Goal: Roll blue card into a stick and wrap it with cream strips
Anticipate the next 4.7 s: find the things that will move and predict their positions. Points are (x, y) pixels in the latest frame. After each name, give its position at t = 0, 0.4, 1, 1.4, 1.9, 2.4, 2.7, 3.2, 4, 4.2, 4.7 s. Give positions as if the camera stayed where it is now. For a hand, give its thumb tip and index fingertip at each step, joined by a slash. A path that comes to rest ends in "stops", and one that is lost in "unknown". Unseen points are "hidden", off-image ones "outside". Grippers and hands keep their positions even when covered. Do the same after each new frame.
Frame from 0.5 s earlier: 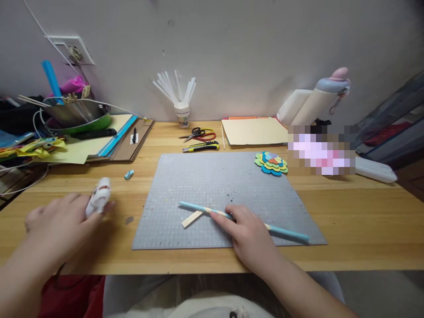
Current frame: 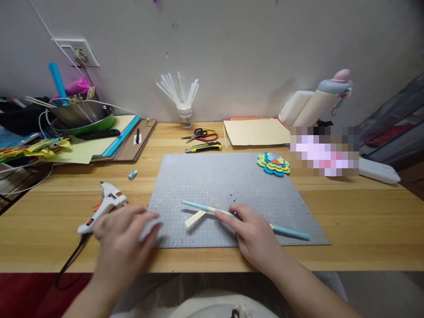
blue card stick with cream spiral strip: (240, 218) (237, 220) (239, 224) (248, 234) (259, 242) (271, 245) (274, 245) (271, 238) (249, 238) (242, 237) (253, 257)
left hand: (149, 218)/(148, 212) (174, 227)/(179, 229) (176, 234)/(180, 237) (174, 228)/(176, 230) (185, 235)/(176, 241) (189, 239)/(182, 245) (191, 241)/(184, 248) (195, 237)/(186, 245) (188, 232)/(181, 240) (180, 241)/(178, 246) (170, 275)/(176, 282)
right hand: (239, 226)/(216, 213) (246, 231)/(218, 216) (231, 223)/(225, 224) (231, 234)/(226, 237) (241, 256)/(226, 242) (250, 262)/(234, 248) (252, 260)/(236, 249) (252, 251)/(237, 240) (249, 239)/(263, 246) (249, 242)/(251, 242) (265, 262)/(252, 255)

